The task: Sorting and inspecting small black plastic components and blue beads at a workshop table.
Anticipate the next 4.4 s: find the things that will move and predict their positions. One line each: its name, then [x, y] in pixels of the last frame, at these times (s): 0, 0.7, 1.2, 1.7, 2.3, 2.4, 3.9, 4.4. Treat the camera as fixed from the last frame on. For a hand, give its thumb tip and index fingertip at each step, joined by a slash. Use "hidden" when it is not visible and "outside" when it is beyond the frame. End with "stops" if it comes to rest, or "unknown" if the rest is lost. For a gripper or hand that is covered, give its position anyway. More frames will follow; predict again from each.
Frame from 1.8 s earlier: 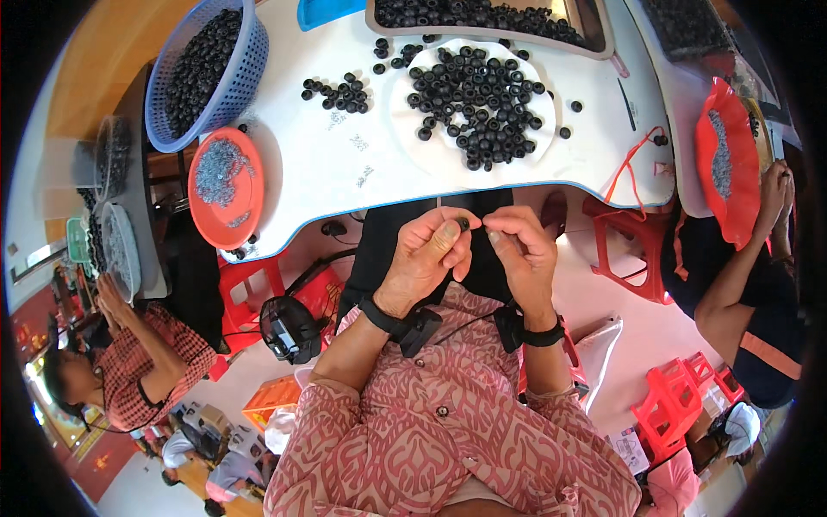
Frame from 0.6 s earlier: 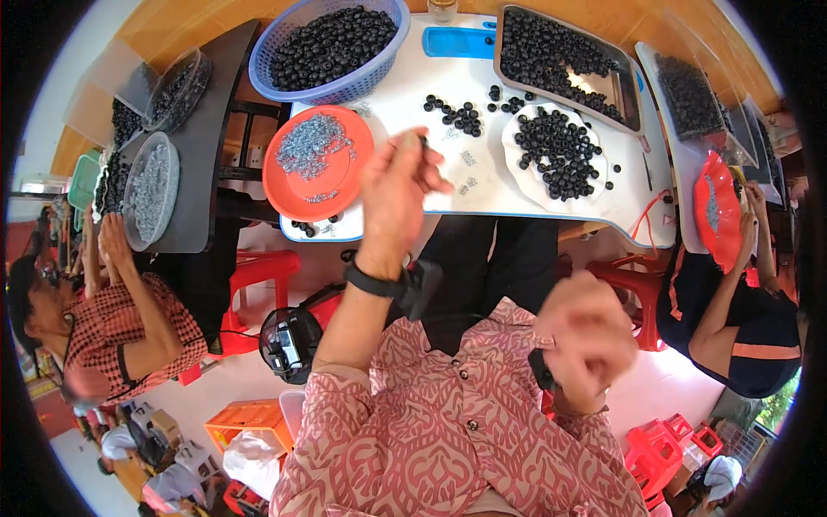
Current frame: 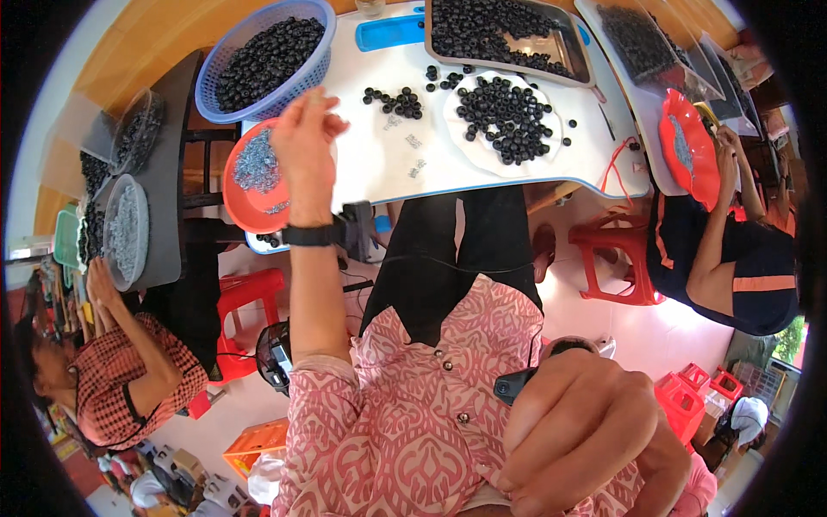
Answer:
small black plastic wheel: hidden hidden [418, 117] [461, 191] [475, 205] [476, 205] [473, 216] [473, 215]
left hand: [311, 95]/[319, 92] [418, 119]/[412, 109] [418, 127]/[413, 118] [448, 189]/[466, 187] [456, 198]/[471, 209] [456, 198]/[471, 210] [461, 213]/[474, 202] [463, 210]/[474, 201]
right hand: outside [459, 290]/[458, 285] [473, 240]/[473, 233] [484, 206]/[484, 184] [485, 211]/[479, 195] [485, 211]/[479, 195] [489, 141]/[490, 132] [448, 151]/[439, 139]

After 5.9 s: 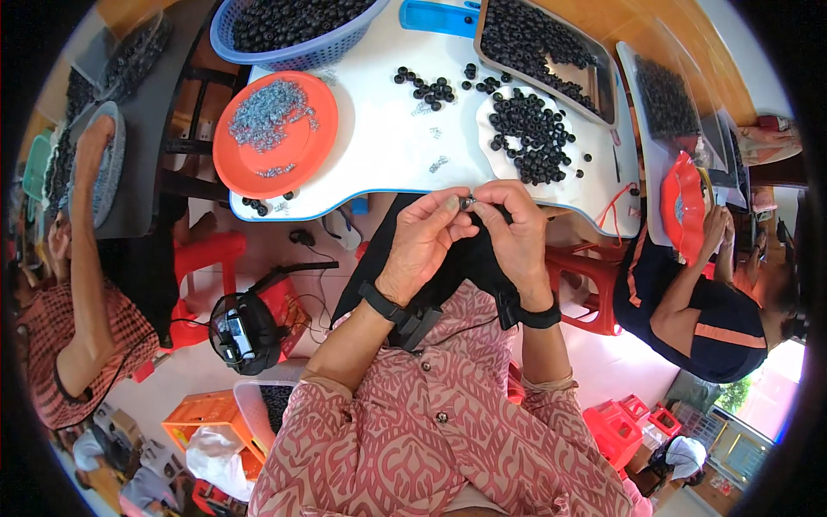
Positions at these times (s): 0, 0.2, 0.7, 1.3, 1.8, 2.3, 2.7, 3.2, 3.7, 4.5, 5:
small black plastic wheel: [465, 203] [466, 206] [473, 215] [475, 215] [476, 216] [475, 215] [474, 215] [479, 220] [480, 218] [479, 220] hidden
small black plastic wheel: hidden hidden hidden hidden hidden hidden hidden [508, 209] [496, 222] [487, 220] hidden
left hand: [451, 201]/[465, 190] [454, 203]/[467, 193] [463, 210]/[473, 200] stops
right hand: [482, 205]/[484, 196] [481, 211]/[484, 203] [486, 219]/[491, 213] [484, 218]/[488, 214] [523, 164]/[523, 157] [511, 148]/[512, 144] [521, 164]/[522, 162] [518, 212]/[509, 196] [495, 227]/[498, 214] [487, 226]/[490, 213] [485, 227]/[487, 215]

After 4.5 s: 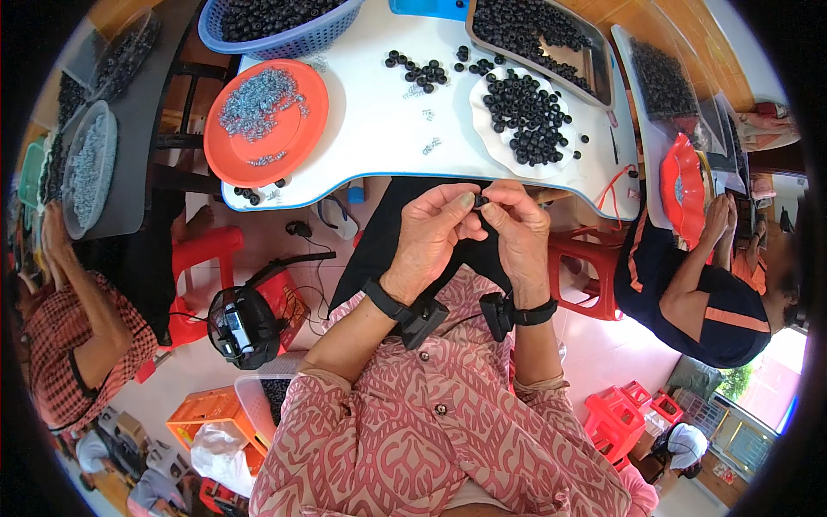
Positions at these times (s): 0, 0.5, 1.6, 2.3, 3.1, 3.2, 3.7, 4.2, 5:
small black plastic wheel: [476, 202] hidden [483, 208] [478, 211] [481, 212] [474, 209] [416, 126] hidden hidden
left hand: [464, 197]/[475, 188] [465, 198]/[476, 187] [468, 201]/[482, 193] [472, 207]/[479, 195] [471, 212]/[478, 197] [464, 205]/[473, 194] [400, 109]/[419, 114] [284, 0]/[304, 3] [421, 106]/[418, 102]

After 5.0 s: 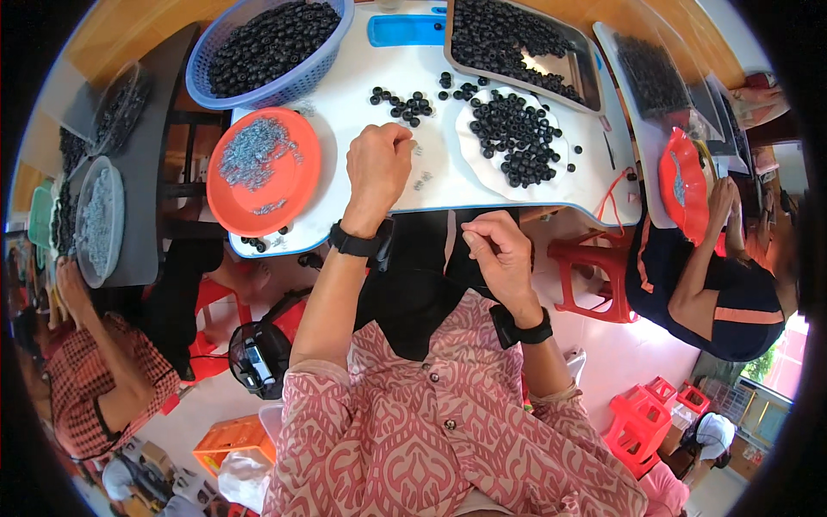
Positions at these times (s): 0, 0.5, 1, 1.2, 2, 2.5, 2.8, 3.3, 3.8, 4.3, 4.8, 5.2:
small black plastic wheel: hidden hidden hidden hidden hidden hidden [505, 163] [507, 218] [493, 217] [496, 221] stops
tiny bluish metal pin: hidden hidden [478, 195] [485, 203] [500, 228] [499, 221] [510, 216] [515, 215] [512, 222] [505, 224] hidden hidden
left hand: [411, 140]/[408, 136] [415, 147]/[409, 144] [468, 190]/[478, 201] [480, 199]/[486, 213] [497, 162]/[500, 150] [498, 168]/[499, 157] [503, 170]/[503, 161] [497, 220]/[510, 210] [480, 209]/[499, 204] [483, 213]/[500, 213] [487, 217]/[501, 217] [485, 220]/[499, 215]
right hand: [471, 235]/[469, 228] [466, 237]/[464, 230] [487, 214]/[488, 198] [489, 217]/[490, 203] [502, 235]/[505, 226] [501, 229]/[505, 222] [512, 226]/[514, 217] [521, 222]/[524, 212] [517, 230]/[521, 217] [511, 234]/[514, 221] [505, 235]/[510, 221] [503, 233]/[504, 225]

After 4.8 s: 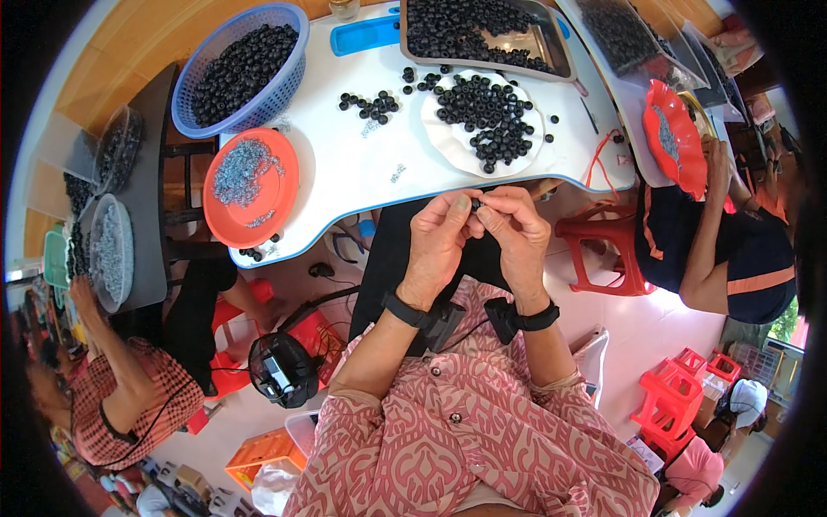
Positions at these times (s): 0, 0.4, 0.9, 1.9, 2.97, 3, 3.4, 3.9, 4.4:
small black plastic wheel: [474, 204] [471, 208] [468, 202] [466, 204] [454, 200] [451, 200] [450, 197] [459, 203] [471, 210]
small black plastic wheel: hidden hidden hidden hidden hidden hidden [477, 166] [485, 190] [475, 203]
left hand: [461, 199]/[477, 197] [461, 202]/[476, 195] [456, 196]/[470, 191] [455, 200]/[468, 193] [440, 195]/[457, 191] [437, 195]/[455, 190] [434, 192]/[451, 185] [444, 200]/[461, 192] [461, 209]/[474, 203]
right hand: [484, 214]/[485, 199] [481, 213]/[481, 204] [498, 179]/[498, 172] [490, 149]/[479, 142] [487, 134]/[484, 130] [488, 134]/[485, 130] [481, 170]/[474, 156] [489, 197]/[486, 181] [482, 209]/[474, 194]

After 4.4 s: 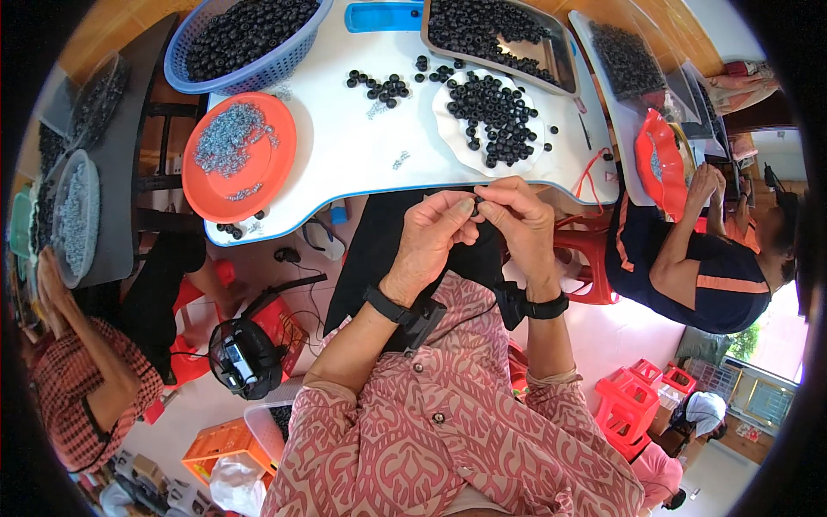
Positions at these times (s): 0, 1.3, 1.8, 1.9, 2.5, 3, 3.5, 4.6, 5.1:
small black plastic wheel: [479, 199] [483, 206] [484, 206] [486, 205] [484, 210] [490, 206] [488, 211] hidden [492, 215]
right hand: [485, 205]/[480, 190] [494, 211]/[492, 188] [490, 209]/[488, 198] [491, 208]/[490, 201] [489, 217]/[489, 202] [494, 209]/[491, 199] [494, 211]/[488, 202] [492, 218]/[492, 205] [493, 221]/[496, 206]

